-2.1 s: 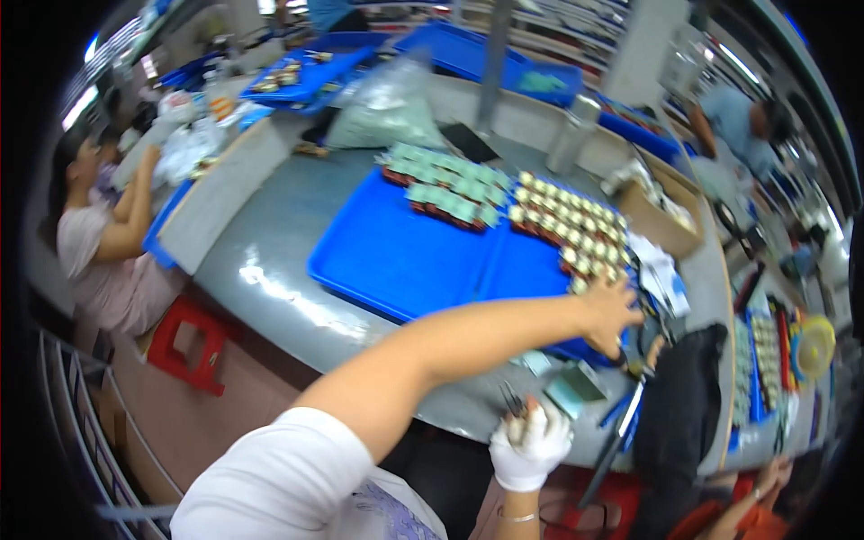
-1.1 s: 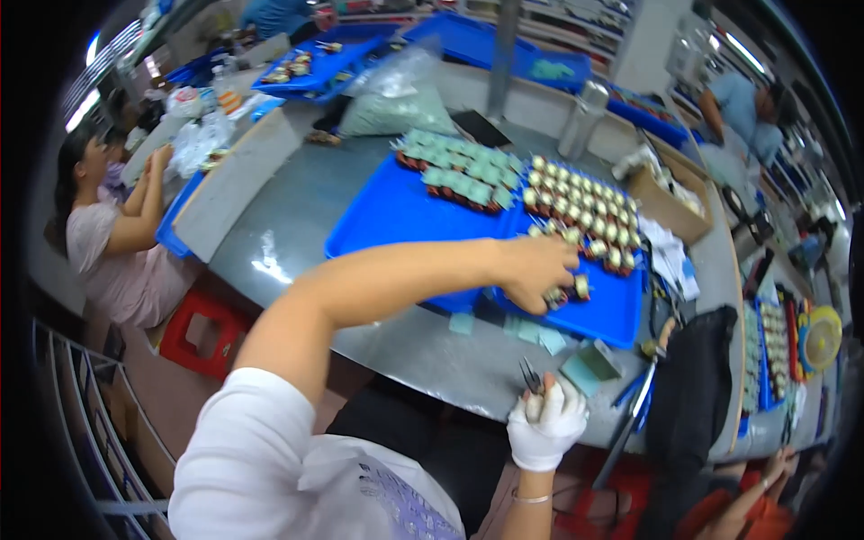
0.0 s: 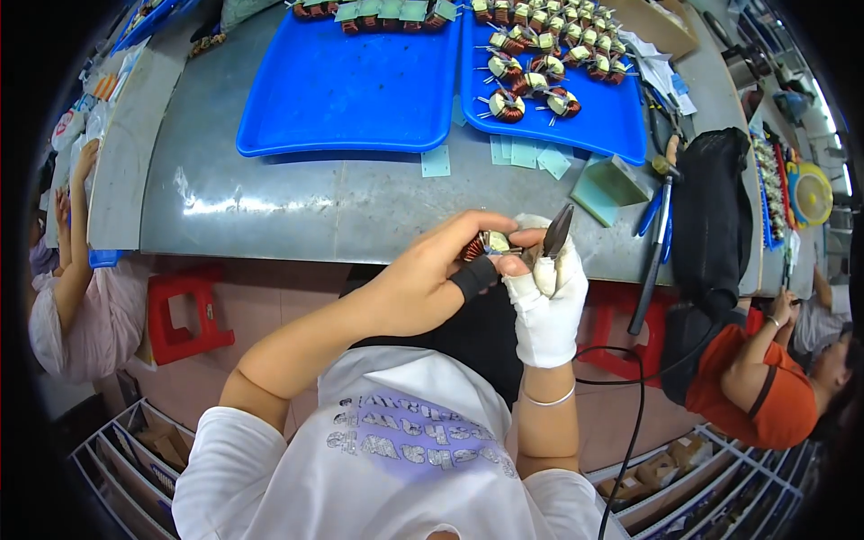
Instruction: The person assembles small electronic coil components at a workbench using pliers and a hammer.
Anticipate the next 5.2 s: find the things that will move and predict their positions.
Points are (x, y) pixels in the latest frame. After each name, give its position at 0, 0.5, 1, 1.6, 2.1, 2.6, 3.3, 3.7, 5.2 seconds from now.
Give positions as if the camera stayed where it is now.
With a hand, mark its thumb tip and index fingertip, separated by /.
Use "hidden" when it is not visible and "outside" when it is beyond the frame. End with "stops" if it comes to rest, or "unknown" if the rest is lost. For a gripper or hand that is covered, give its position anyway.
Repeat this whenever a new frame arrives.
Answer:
needle-nose pliers: (553, 243) (571, 242) (540, 253) (522, 253) (521, 280) (525, 291) (514, 263) (502, 251) (484, 257)
copper-wound toroidal coil: (486, 246) (495, 271) (504, 266) (482, 271) (473, 250) (484, 272) (469, 225) (460, 221) (470, 230)
left hand: (496, 267)/(508, 225) (498, 287)/(512, 250) (493, 250)/(514, 243) (474, 234)/(498, 249) (490, 262)/(507, 224) (492, 286)/(514, 254) (481, 234)/(493, 205) (460, 228)/(487, 199) (451, 245)/(492, 204)
right hand: (495, 252)/(517, 233) (521, 241)/(531, 234) (469, 282)/(498, 236) (465, 292)/(499, 236) (519, 315)/(525, 266) (509, 317)/(524, 277) (510, 307)/(525, 271) (507, 294)/(518, 270) (493, 295)/(509, 277)

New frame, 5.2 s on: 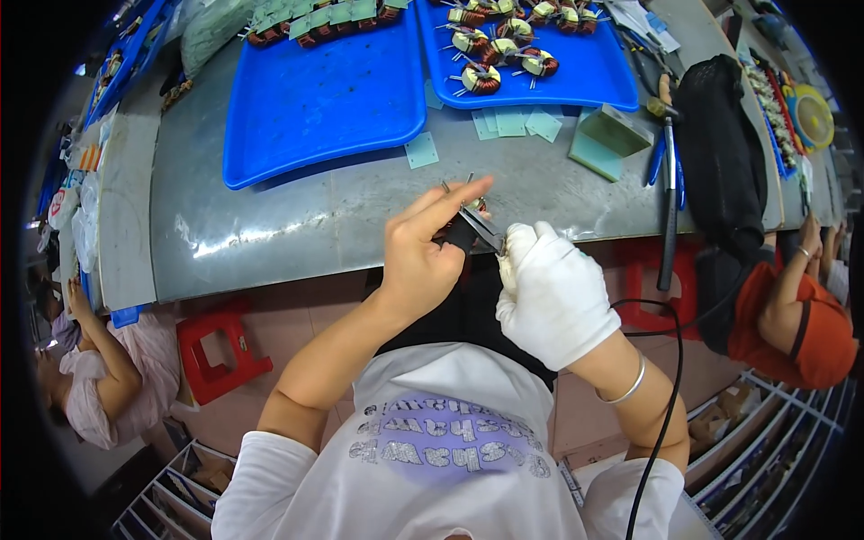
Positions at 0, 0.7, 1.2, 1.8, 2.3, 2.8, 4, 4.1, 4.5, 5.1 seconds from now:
needle-nose pliers: (491, 238) (505, 243) (522, 250) (545, 245) (537, 250) (536, 248) (552, 213) (555, 215) (557, 184) (519, 221)
copper-wound toroidal coil: (471, 212) (465, 210) (465, 238) (486, 227) (483, 240) (485, 240) (494, 264) (496, 264) (490, 237) (449, 202)
left hand: (455, 231)/(487, 181) (462, 230)/(489, 180) (481, 251)/(502, 214) (493, 250)/(493, 180) (504, 273)/(502, 214) (505, 270)/(496, 214) (487, 220)/(513, 228) (485, 222)/(512, 231) (474, 210)/(502, 210) (469, 206)/(476, 173)
right hand: (508, 274)/(521, 253) (515, 289)/(521, 255) (547, 277)/(529, 254) (557, 284)/(545, 239) (553, 279)/(545, 250) (551, 273)/(547, 240) (493, 234)/(510, 217) (503, 228)/(513, 219) (495, 214)/(527, 180) (526, 261)/(527, 215)

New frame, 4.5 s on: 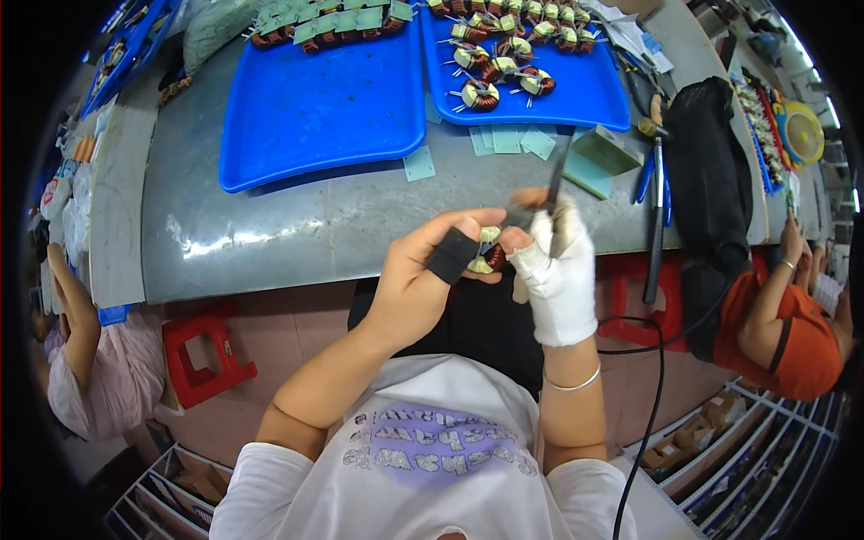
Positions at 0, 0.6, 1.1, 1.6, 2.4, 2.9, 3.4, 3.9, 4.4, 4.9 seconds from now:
needle-nose pliers: (552, 202) (514, 237) (494, 234) (494, 244) (511, 242) (499, 248) (489, 261) (498, 259) (515, 270) (528, 257)
copper-wound toroidal coil: (486, 252) (446, 217) (442, 221) (445, 210) (455, 223) (465, 219) (460, 223) (459, 226) (469, 243) (477, 253)
left hand: (472, 226)/(498, 226) (466, 221)/(474, 189) (443, 232)/(471, 177) (444, 236)/(474, 193) (460, 235)/(479, 198) (457, 239)/(488, 195) (445, 250)/(480, 203) (466, 244)/(457, 175) (477, 267)/(486, 218) (486, 270)/(495, 224)
right hand: (492, 230)/(523, 198) (519, 276)/(522, 231) (497, 290)/(511, 231) (509, 286)/(516, 262) (523, 278)/(532, 249) (512, 281)/(523, 258) (494, 305)/(508, 281) (510, 305)/(516, 271) (532, 299)/(522, 267) (537, 290)/(533, 248)

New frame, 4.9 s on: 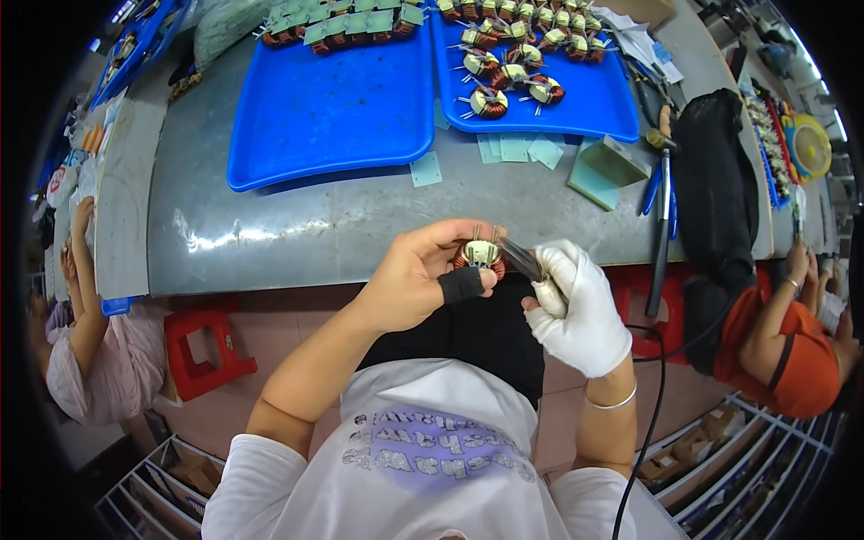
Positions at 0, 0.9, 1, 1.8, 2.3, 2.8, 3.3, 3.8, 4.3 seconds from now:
needle-nose pliers: (529, 266) (539, 289) (541, 276) (558, 254) (589, 255) (600, 254) (598, 271) (594, 266) (564, 282)
copper-wound toroidal coil: (479, 261) (478, 310) (485, 292) (509, 273) (540, 273) (551, 273) (546, 277) (546, 275) (526, 277)
small green square plate: hidden hidden hidden hidden hidden (488, 202) (498, 234) (505, 248) (493, 251)
left hand: (487, 277)/(497, 233) (469, 297)/(505, 297) (480, 297)/(508, 279) (488, 224)/(518, 248) (489, 188)/(514, 153) (483, 210)/(485, 184) (497, 247)/(512, 207) (489, 268)/(514, 221) (486, 280)/(501, 222)
right hand: (538, 299)/(534, 257) (552, 300)/(526, 281) (551, 296)/(529, 270) (506, 289)/(519, 265) (545, 282)/(546, 253) (547, 275)/(557, 252) (529, 291)/(559, 262) (527, 285)/(556, 264) (504, 290)/(536, 265)

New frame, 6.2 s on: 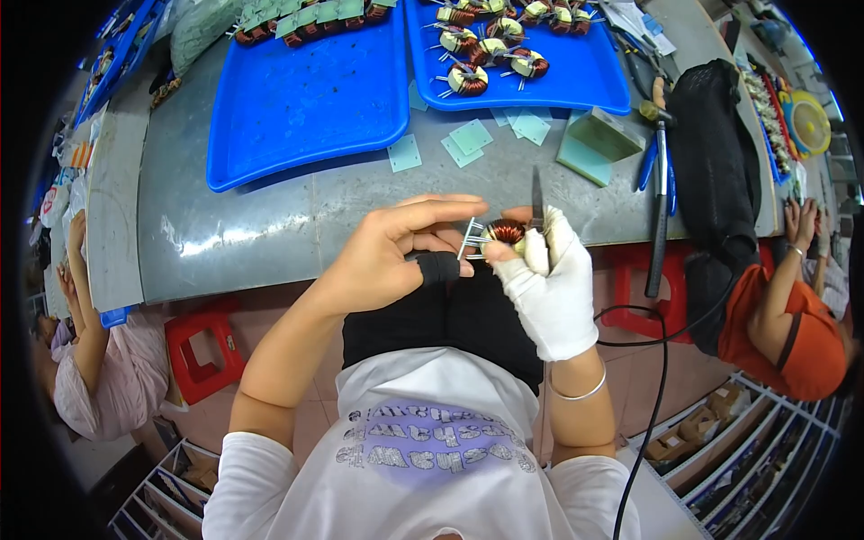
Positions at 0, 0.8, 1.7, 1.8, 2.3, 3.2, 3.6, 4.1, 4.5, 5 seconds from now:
needle-nose pliers: (537, 216) (528, 212) (532, 212) (533, 211) (547, 199) (511, 199) (504, 206) (515, 192) (516, 239) (515, 257)
copper-wound toroidal coil: (504, 236) (498, 243) (498, 244) (499, 242) (507, 224) (487, 256) (485, 260) (451, 209) (453, 233) (455, 258)
small green square plate: (466, 239) (467, 253) (469, 251) (469, 249) (471, 217) (466, 249) (464, 256) (445, 168) (458, 212) (467, 243)
left hand: (461, 267)/(481, 208) (460, 276)/(486, 223) (461, 280)/(483, 223) (461, 277)/(483, 220) (473, 271)/(481, 186) (469, 287)/(495, 217) (467, 288)/(492, 220) (442, 195)/(458, 152) (471, 251)/(482, 187) (476, 272)/(497, 228)
right hand: (487, 243)/(505, 221) (476, 248)/(494, 227) (472, 251)/(495, 227) (473, 252)/(496, 228) (492, 233)/(509, 214) (487, 236)/(484, 219) (480, 236)/(479, 230) (481, 235)/(478, 201) (526, 277)/(515, 234) (533, 298)/(510, 267)

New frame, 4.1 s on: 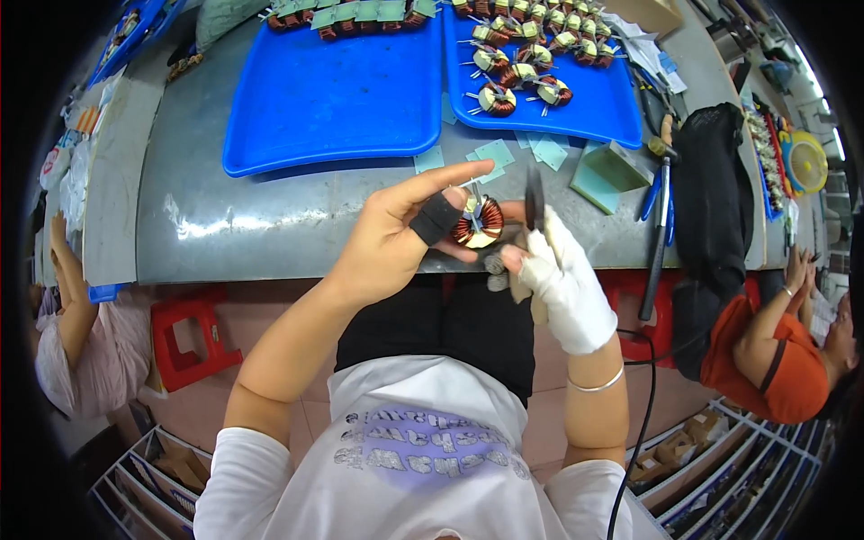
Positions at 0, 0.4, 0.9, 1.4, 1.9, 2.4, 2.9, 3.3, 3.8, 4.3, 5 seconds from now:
needle-nose pliers: (535, 212) (529, 256) (525, 273) (509, 265) (489, 276) (492, 278) (497, 272) (497, 268) (501, 259) stops
copper-wound toroidal coil: (475, 221) (473, 245) (474, 269) (452, 245) (460, 254) (462, 254) (457, 257) (455, 251) stops
small green square plate: (474, 182) (480, 225) (487, 255) (466, 227) (471, 235) (469, 233) (466, 238) (464, 241) (465, 223) stops
left hand: (471, 208)/(486, 168) (490, 264)/(505, 204) (493, 284)/(516, 244) (467, 244)/(478, 204) (472, 246)/(477, 207) (472, 245)/(482, 211) (450, 255)/(475, 210) (454, 254)/(477, 214) (455, 245)/(479, 203) (466, 257)/(481, 211) (457, 256)/(483, 211)
right hand: (501, 249)/(498, 217) (534, 293)/(529, 251) (539, 313)/(521, 282) (521, 315)/(526, 265) (491, 324)/(504, 272) (495, 321)/(501, 273) (496, 321)/(513, 266) (503, 306)/(510, 259) (507, 302)/(518, 252) (506, 308)/(519, 255) (521, 288)/(521, 242)

